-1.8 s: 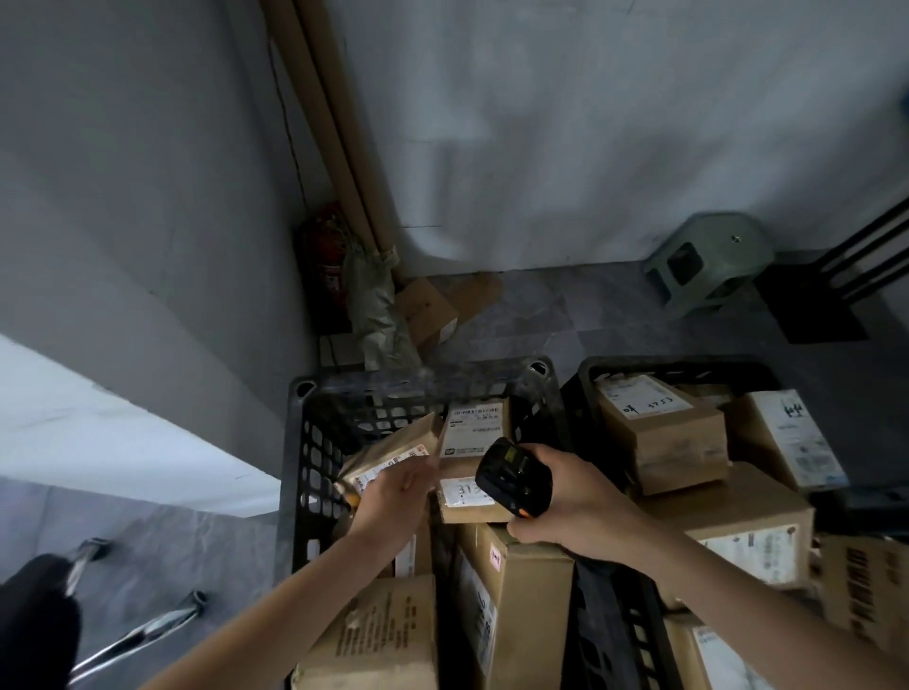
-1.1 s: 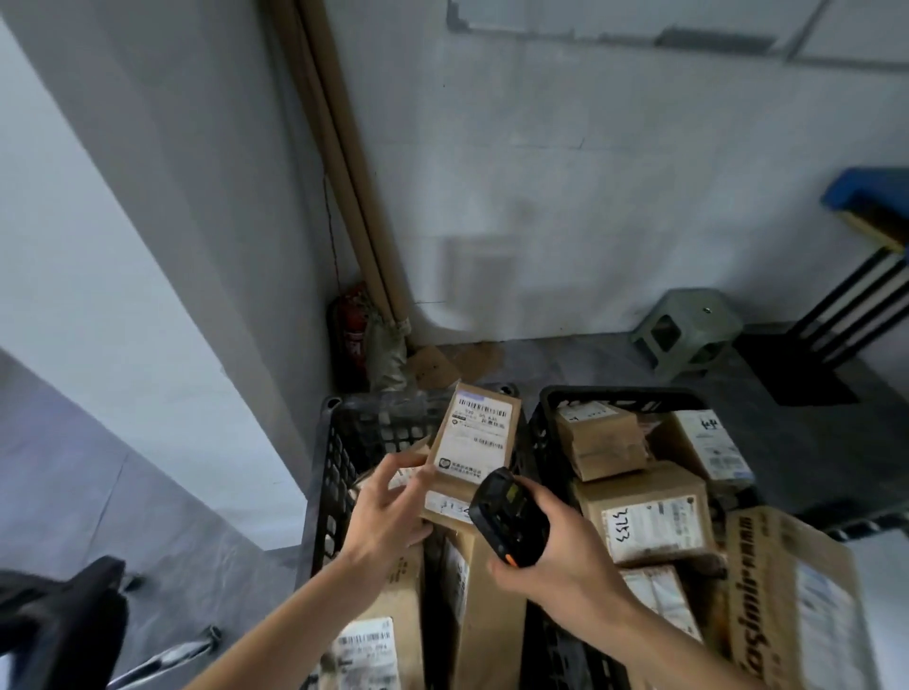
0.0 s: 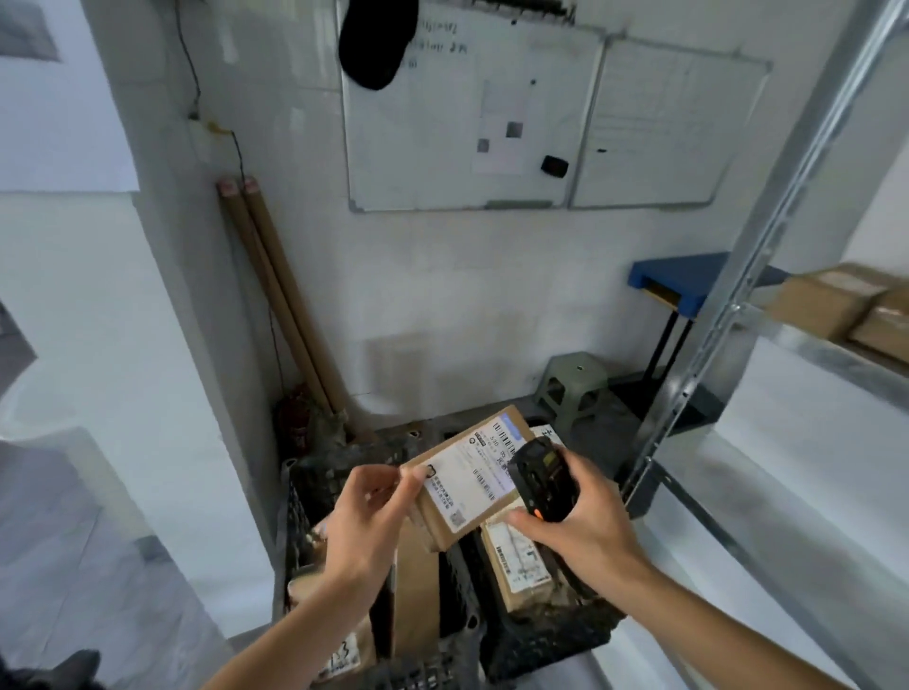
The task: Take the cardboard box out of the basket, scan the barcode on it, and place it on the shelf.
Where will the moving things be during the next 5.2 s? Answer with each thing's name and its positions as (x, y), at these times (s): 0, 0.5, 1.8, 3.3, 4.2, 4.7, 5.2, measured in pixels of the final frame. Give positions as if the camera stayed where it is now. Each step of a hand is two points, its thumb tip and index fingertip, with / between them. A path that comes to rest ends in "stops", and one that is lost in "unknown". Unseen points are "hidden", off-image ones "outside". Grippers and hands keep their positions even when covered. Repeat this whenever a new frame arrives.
black handheld barcode scanner: (543, 481) (812, 586) outside hidden hidden hidden hidden
small cardboard box labelled 3134: (472, 477) (729, 556) outside hidden hidden hidden hidden
left hand: (422, 472)/(406, 475) (624, 515)/(598, 476) outside unknown
right hand: (505, 523)/(529, 460) (758, 630)/(762, 543) outside unknown

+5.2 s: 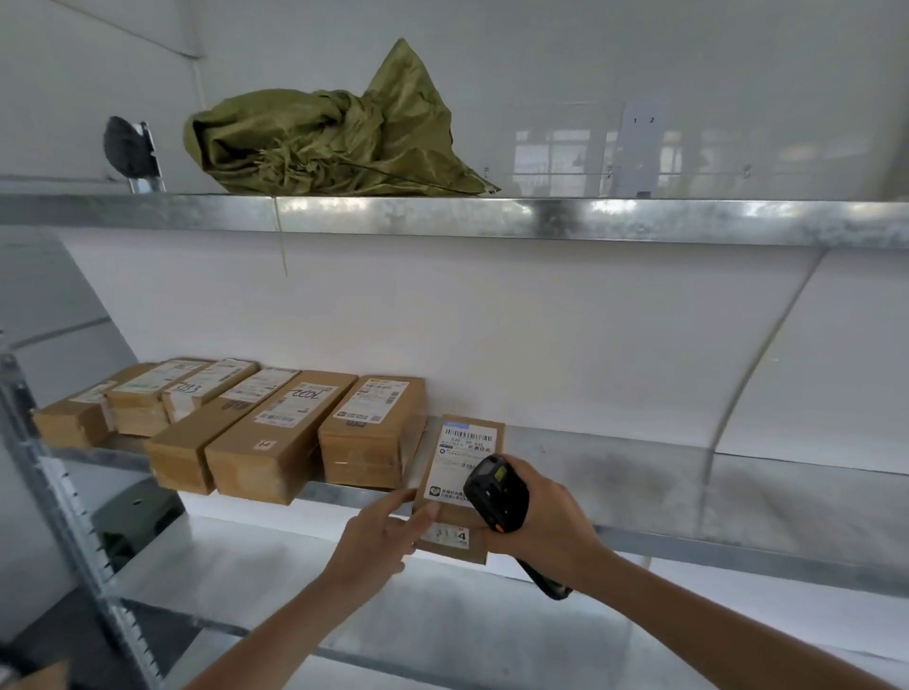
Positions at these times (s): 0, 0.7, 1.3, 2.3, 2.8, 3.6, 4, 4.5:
black handheld barcode scanner: (500, 498) (489, 446) (485, 428) (331, 438) outside outside outside outside
small cardboard box labelled 3134: (457, 484) (454, 457) (448, 442) (465, 424) stops
left hand: (440, 499)/(432, 492) (436, 452)/(430, 444) (435, 436)/(428, 435) (244, 461)/(238, 434) outside outside outside outside
right hand: (472, 541)/(485, 461) (465, 477)/(477, 425) (467, 454)/(476, 410) (301, 494)/(315, 413) outside outside outside outside

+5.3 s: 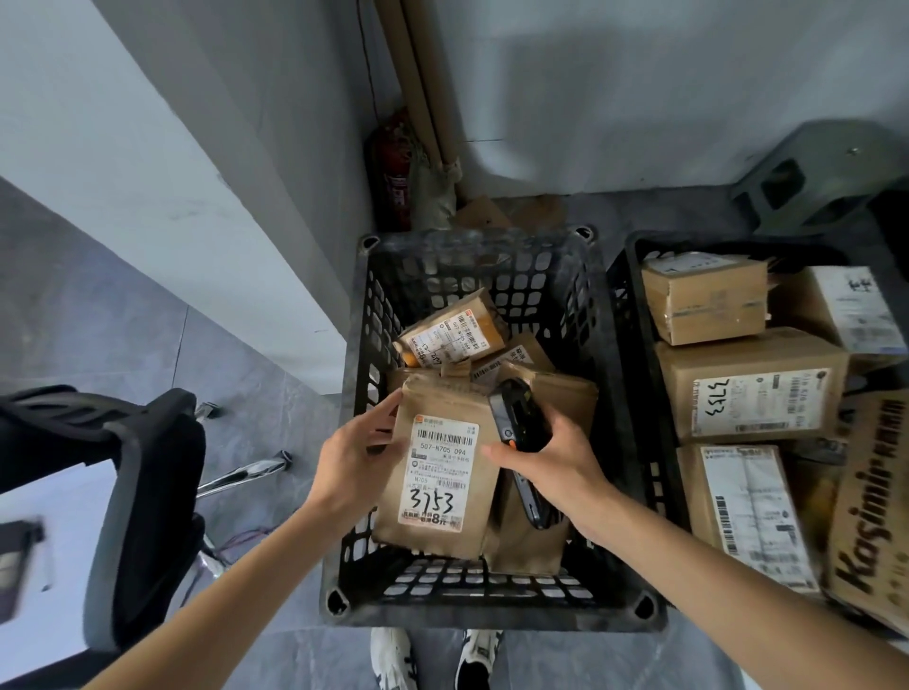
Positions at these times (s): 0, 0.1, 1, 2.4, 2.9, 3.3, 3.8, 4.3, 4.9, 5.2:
black handheld barcode scanner: (523, 431) (528, 420) outside hidden hidden hidden hidden hidden hidden hidden
cardboard box labelled 3753: (440, 467) (441, 453) outside hidden hidden hidden hidden hidden hidden hidden
left hand: (404, 436)/(401, 383) (404, 425)/(401, 369) outside unknown
right hand: (482, 451)/(498, 416) (489, 437)/(506, 405) outside unknown

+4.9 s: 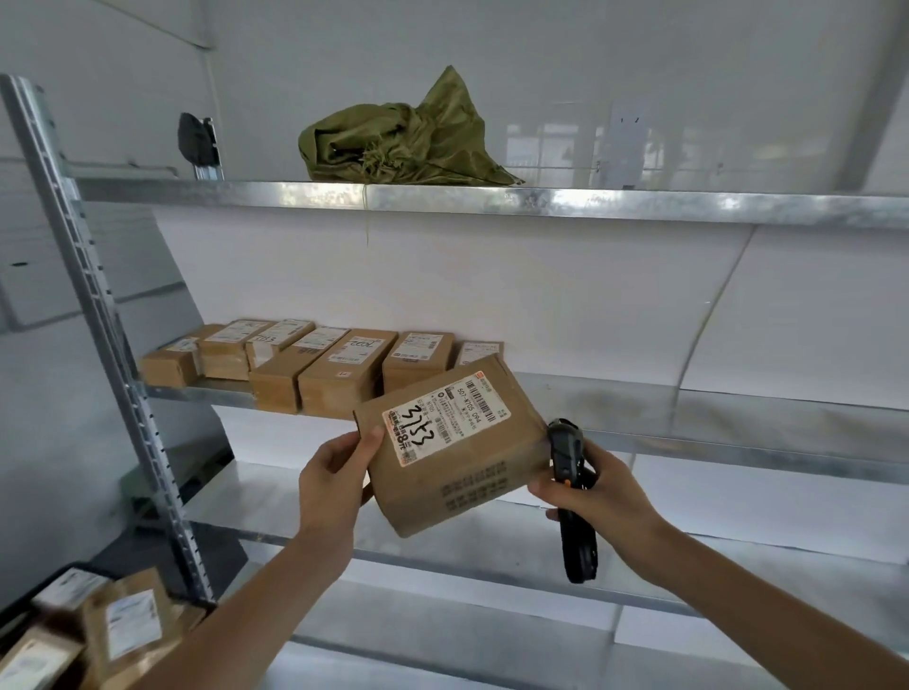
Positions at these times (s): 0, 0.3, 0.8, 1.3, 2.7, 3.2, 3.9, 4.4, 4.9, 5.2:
black handheld barcode scanner: (571, 491) (577, 513) (587, 540) (586, 514) (618, 517) (652, 510) (650, 486) (606, 482) (630, 443) (637, 421)
cardboard box labelled 3753: (452, 444) (459, 449) (469, 453) (457, 457) (484, 454) (531, 441) (534, 466) (527, 454) (565, 411) (576, 394)
left hand: (376, 430)/(371, 433) (391, 438)/(390, 419) (418, 442)/(409, 422) (405, 430)/(402, 409) (435, 427)/(421, 408) (469, 436)/(458, 416) (480, 457)/(453, 420) (487, 454)/(448, 428) (542, 427)/(516, 413) (557, 410)/(535, 397)
right hand: (526, 489)/(538, 453) (543, 526)/(544, 484) (546, 542)/(545, 506) (552, 558)/(562, 489) (589, 571)/(595, 490) (606, 540)/(612, 483) (610, 518)/(611, 458) (562, 501)/(594, 437) (589, 475)/(608, 400) (617, 455)/(617, 384)

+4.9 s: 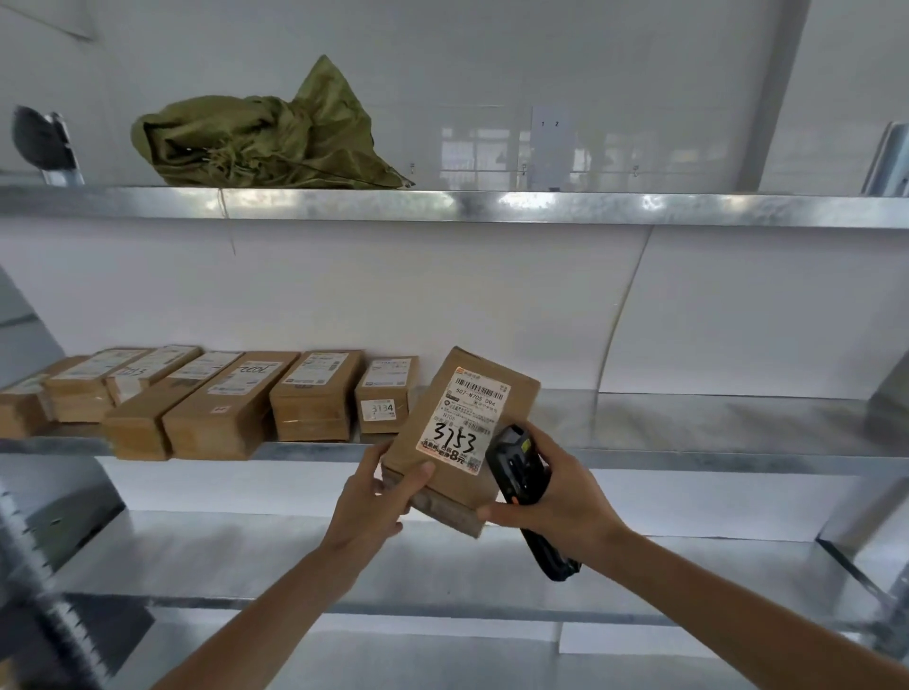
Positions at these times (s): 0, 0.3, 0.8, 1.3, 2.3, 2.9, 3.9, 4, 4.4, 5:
black handheld barcode scanner: (521, 474) (537, 443) (510, 427) (494, 398) (504, 375) (54, 544) outside outside outside outside
cardboard box labelled 3753: (460, 438) (471, 418) (451, 431) (442, 412) (440, 401) stops
left hand: (430, 461)/(406, 444) (449, 438)/(430, 423) (432, 431)/(422, 427) (420, 402)/(408, 396) (394, 391)/(389, 383) outside outside outside outside outside
right hand: (477, 516)/(499, 425) (516, 483)/(515, 403) (498, 454)/(492, 406) (477, 422)/(478, 388) (484, 405)/(496, 355) outside/(30, 518) outside outside outside outside

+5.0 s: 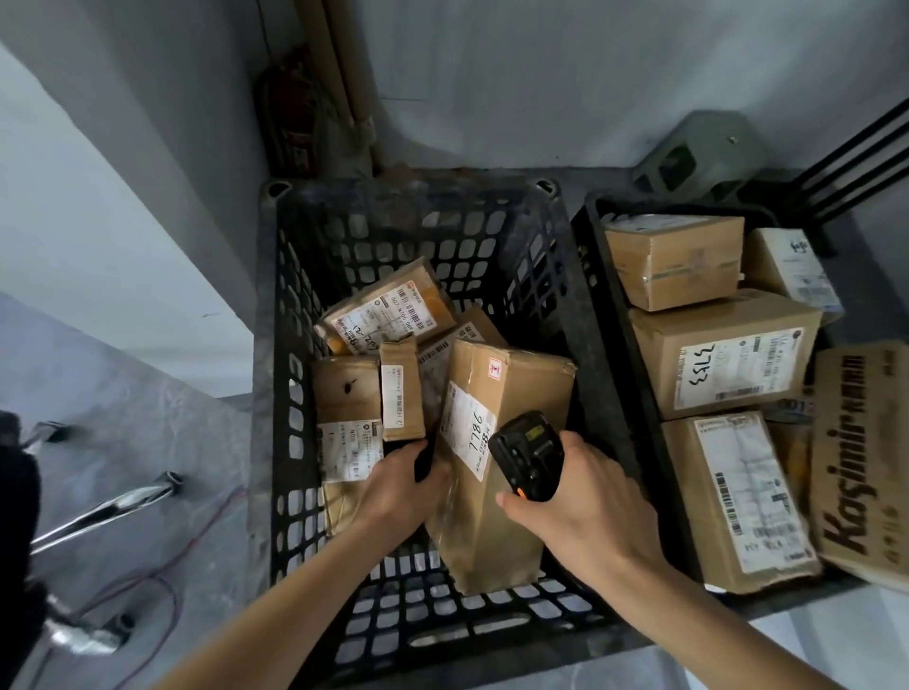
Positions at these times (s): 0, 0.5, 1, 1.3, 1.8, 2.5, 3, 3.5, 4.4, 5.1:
black handheld barcode scanner: (528, 457) (536, 454) (599, 430) (839, 357) hidden hidden hidden hidden hidden hidden
large flat cardboard box labelled 7786: (490, 464) (496, 463) (494, 431) (598, 349) hidden hidden hidden hidden hidden hidden
left hand: (446, 459)/(423, 430) (450, 469)/(451, 451) (416, 452)/(401, 397) (439, 403)/(430, 343) unknown
right hand: (491, 488)/(543, 452) (500, 485)/(542, 454) (543, 464)/(572, 436) (706, 402)/(753, 370) unknown

